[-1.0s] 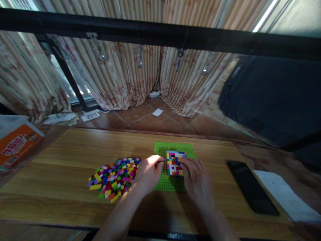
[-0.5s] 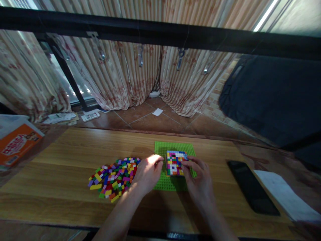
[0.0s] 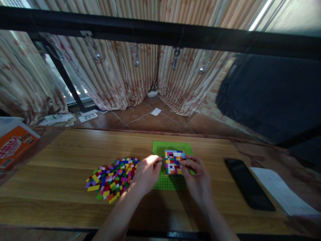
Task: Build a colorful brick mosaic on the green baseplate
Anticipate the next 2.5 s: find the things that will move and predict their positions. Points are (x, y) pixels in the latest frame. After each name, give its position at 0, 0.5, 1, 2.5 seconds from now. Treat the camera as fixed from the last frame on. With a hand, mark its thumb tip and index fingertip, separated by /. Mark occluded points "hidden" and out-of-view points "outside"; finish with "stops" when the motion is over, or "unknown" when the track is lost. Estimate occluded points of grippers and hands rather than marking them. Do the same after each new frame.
left hand: (160, 163)/(163, 162) (160, 162)/(164, 162) (133, 203)/(141, 199) (133, 210)/(135, 206)
right hand: (182, 164)/(180, 164) (186, 163)/(184, 161) (197, 173)/(191, 170) (193, 179)/(186, 173)

